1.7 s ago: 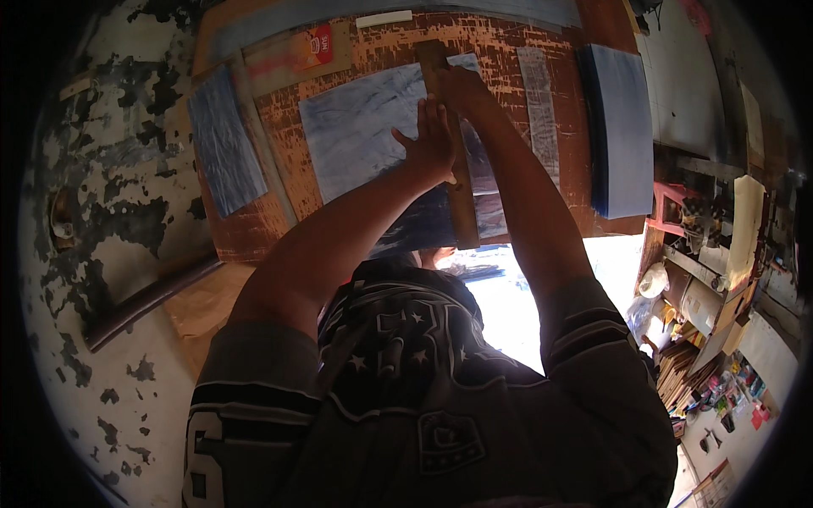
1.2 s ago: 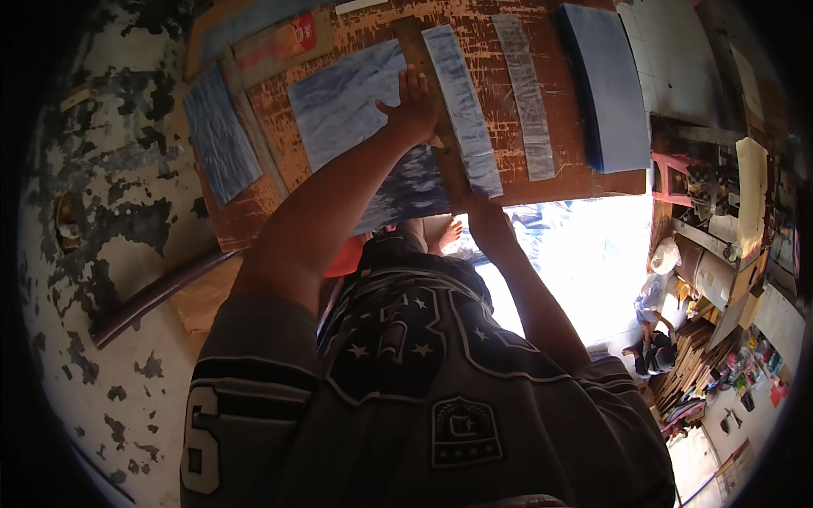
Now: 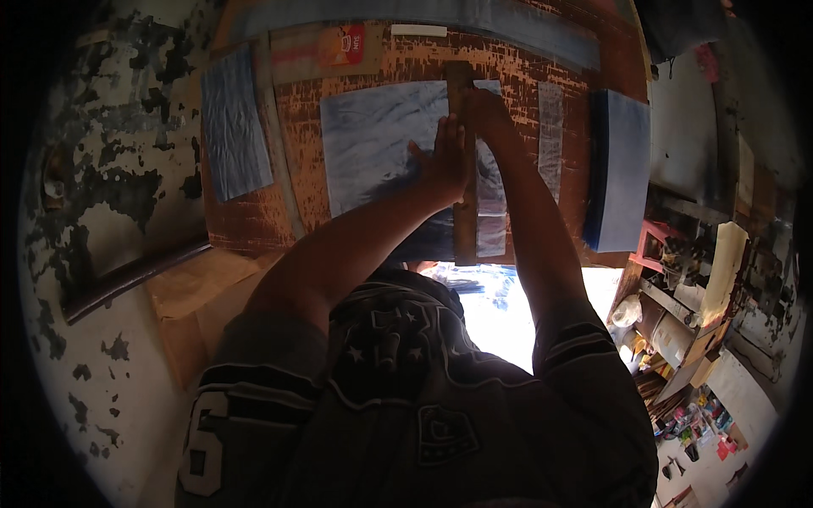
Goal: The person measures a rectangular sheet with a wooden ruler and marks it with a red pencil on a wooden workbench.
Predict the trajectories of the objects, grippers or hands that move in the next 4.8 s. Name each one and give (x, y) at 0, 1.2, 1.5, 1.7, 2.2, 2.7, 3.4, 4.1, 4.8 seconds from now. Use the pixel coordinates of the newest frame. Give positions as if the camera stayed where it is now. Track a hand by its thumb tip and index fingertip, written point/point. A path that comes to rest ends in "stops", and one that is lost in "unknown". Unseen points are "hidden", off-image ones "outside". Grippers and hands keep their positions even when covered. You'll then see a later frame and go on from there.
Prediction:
red pencil-like tool: (471, 86) (504, 167) (483, 85) (467, 86) (471, 144) (471, 255) (485, 81) (453, 123) (478, 272)
right hand: (464, 105)/(465, 100) (500, 187)/(498, 183) (471, 104)/(474, 100) (460, 105)/(460, 100) (461, 169)/(465, 159) (470, 269)/(469, 262) (477, 101)/(479, 96) (451, 151)/(452, 140) (478, 285)/(478, 282)

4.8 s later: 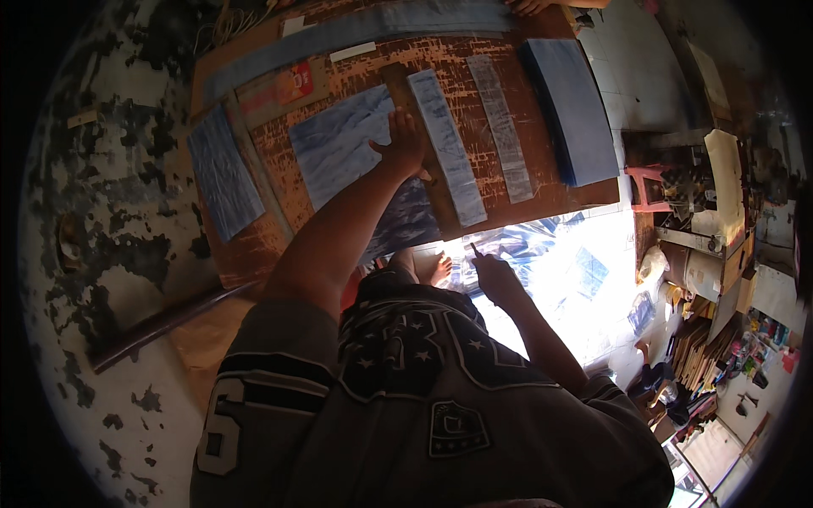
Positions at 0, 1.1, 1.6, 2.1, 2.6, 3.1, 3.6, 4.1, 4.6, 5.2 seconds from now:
red pencil-like tool: (475, 251) (421, 90) (450, 198) (477, 232) (468, 215) (487, 191) (478, 194) (472, 197) (474, 188) (549, 148)
large bluish plastic sheet: (356, 165) (356, 165) (356, 165) (356, 165) (370, 177) (371, 173) stops
narrow bluish plastic strip: (447, 146) (447, 146) (447, 146) (447, 146) (447, 146) (447, 146) (447, 149) (446, 147) (447, 148) (504, 121)
left hand: (430, 179)/(407, 117) (434, 180)/(414, 120) (429, 184)/(413, 121) (421, 182)/(407, 116) (313, 176)/(298, 175) (315, 180)/(300, 182) (314, 181)/(300, 188) (416, 176)/(394, 135) (435, 184)/(415, 132) (435, 181)/(414, 133)
right hand: (478, 264)/(478, 261) (417, 116)/(419, 108) (445, 219)/(445, 212) (472, 257)/(472, 248) (463, 229)/(470, 220) (480, 210)/(484, 205) (476, 199)/(479, 194) (464, 208)/(479, 195) (468, 201)/(475, 196) (531, 155)/(539, 154)

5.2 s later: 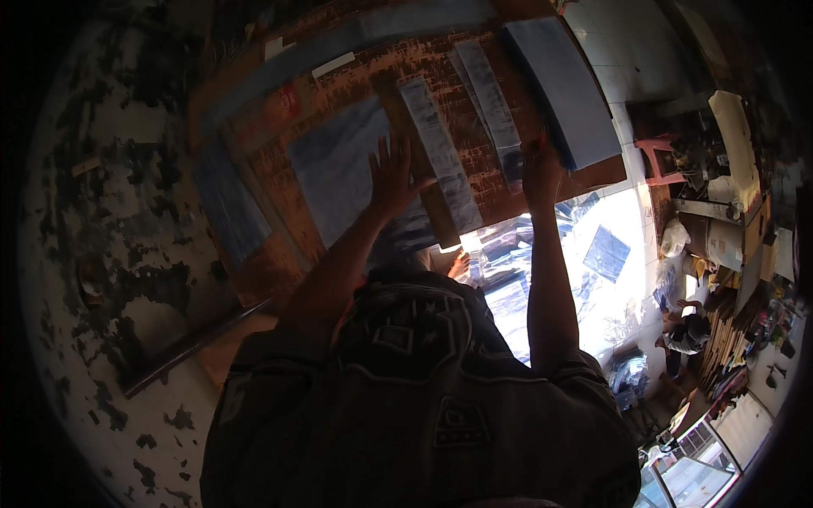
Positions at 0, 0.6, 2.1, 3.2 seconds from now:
red pencil-like tool: (544, 133) (486, 183) (448, 200) (431, 109)
left hand: (433, 181)/(405, 136) (425, 174)/(399, 131) (415, 160)/(394, 115) (422, 159)/(388, 113)
right hand: (526, 143)/(534, 140) (482, 208)/(483, 195) (442, 221)/(444, 216) (428, 136)/(432, 123)

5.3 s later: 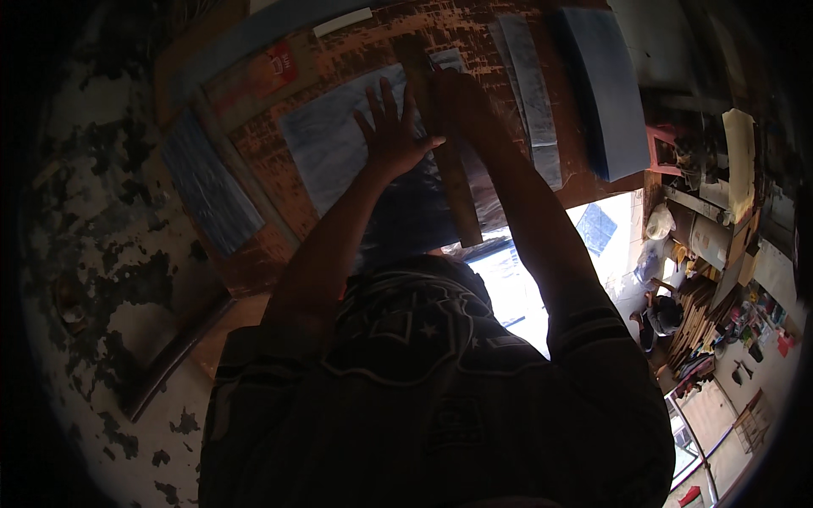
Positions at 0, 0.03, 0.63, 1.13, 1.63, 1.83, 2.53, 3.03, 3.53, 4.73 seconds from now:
red pencil-like tool: (432, 65) (429, 66) (459, 161) (514, 266) (513, 173) (490, 156) (480, 222) stops
left hand: (443, 140)/(407, 83) (442, 140)/(406, 84) (434, 135)/(399, 81) (426, 132)/(395, 72) (436, 139)/(408, 81) (436, 144)/(421, 93) (436, 146)/(425, 93) (436, 119)/(431, 87) (431, 107)/(431, 87) (426, 133)/(411, 82)
right hand: (435, 88)/(443, 87) (432, 90)/(439, 88) (459, 191)/(461, 179) (514, 280)/(515, 281) (515, 194)/(513, 182) (480, 180)/(488, 169) (458, 236)/(482, 221) (471, 231)/(480, 229) (469, 230)/(476, 233) (469, 223)/(477, 225)

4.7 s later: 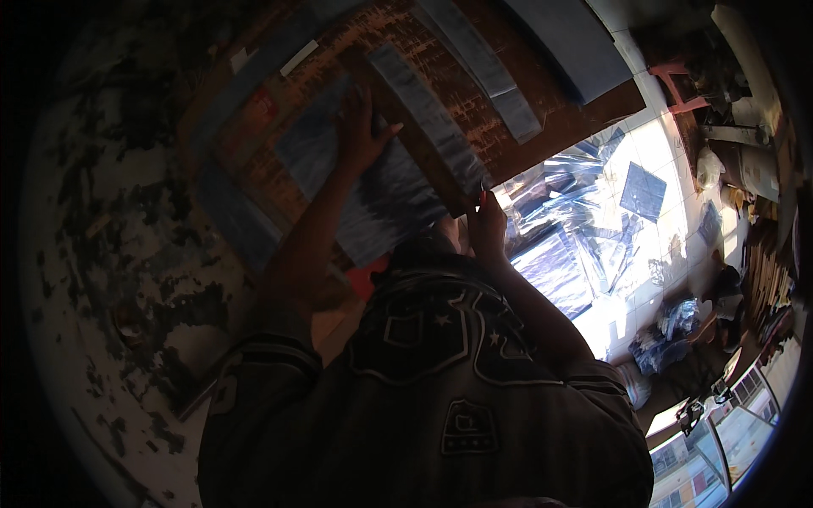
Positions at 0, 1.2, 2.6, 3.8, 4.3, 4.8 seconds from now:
wooden ruler: (409, 131) (394, 121) (413, 133) (387, 112) (398, 119) (401, 132)
red pencil-like tool: (483, 194) (380, 65) (535, 230) (386, 68) (452, 159) (508, 210)
left hand: (399, 125)/(366, 85) (422, 151)/(380, 96) (410, 127)/(373, 78) (390, 99)/(332, 76) (385, 93)/(332, 70) (381, 91)/(335, 62)
right hand: (468, 199)/(480, 200) (384, 89)/(389, 77) (532, 249)/(534, 248) (392, 95)/(397, 82) (457, 188)/(457, 183) (503, 230)/(509, 229)

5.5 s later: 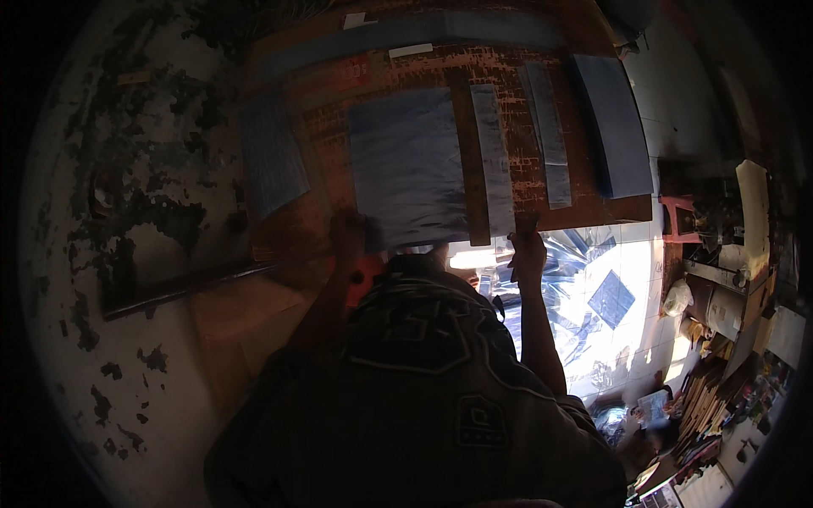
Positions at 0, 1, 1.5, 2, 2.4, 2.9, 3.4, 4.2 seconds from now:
wooden ruler: (471, 156) (471, 156) (479, 146) (480, 138) (518, 139) (548, 142) (547, 121) (547, 121)
red pencil-like tool: (535, 221) (551, 199) (514, 210) (515, 198) (563, 201) (572, 196) (542, 151) (470, 91)
large bluish plastic sheet: (409, 169) (424, 165) (422, 168) (425, 164) (439, 161) (440, 162) (436, 169) (436, 169)
left hand: (358, 216)/(353, 215) (382, 218)/(373, 214) (453, 153)/(449, 136) (461, 134)/(458, 110) (461, 131)/(457, 109) (458, 128)/(455, 105) (461, 119)/(457, 98) (463, 118)/(458, 95)
right hand: (512, 237)/(516, 237) (534, 211)/(537, 211) (499, 223)/(512, 213) (498, 211)/(515, 206) (555, 201)/(558, 205) (566, 196)/(572, 198) (535, 168)/(535, 161) (466, 104)/(468, 102)

